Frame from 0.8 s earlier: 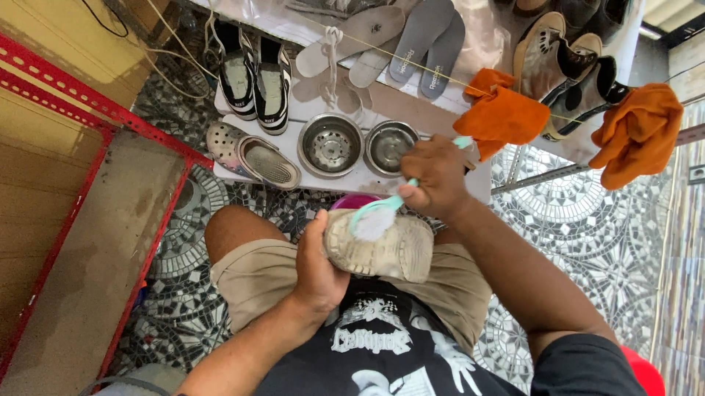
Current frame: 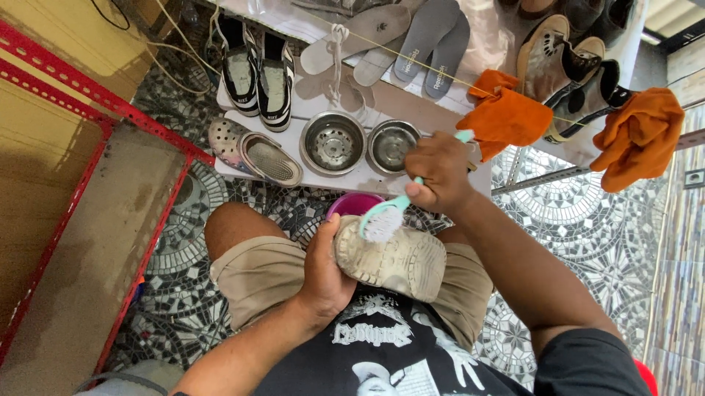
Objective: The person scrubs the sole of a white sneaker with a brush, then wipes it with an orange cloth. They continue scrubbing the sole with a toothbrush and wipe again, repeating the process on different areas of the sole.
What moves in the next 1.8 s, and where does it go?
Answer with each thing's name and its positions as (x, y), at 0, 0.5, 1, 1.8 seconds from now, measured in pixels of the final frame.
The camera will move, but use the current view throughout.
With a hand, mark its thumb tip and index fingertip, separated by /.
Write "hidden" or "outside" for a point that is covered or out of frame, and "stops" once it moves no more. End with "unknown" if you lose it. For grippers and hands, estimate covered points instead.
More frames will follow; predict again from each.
mint green scrub brush: (404, 199) (409, 214) (398, 234) (389, 223)
right hand: (407, 201)/(416, 191) (405, 213)/(418, 200) (402, 227)/(414, 211) (391, 226)/(409, 213)

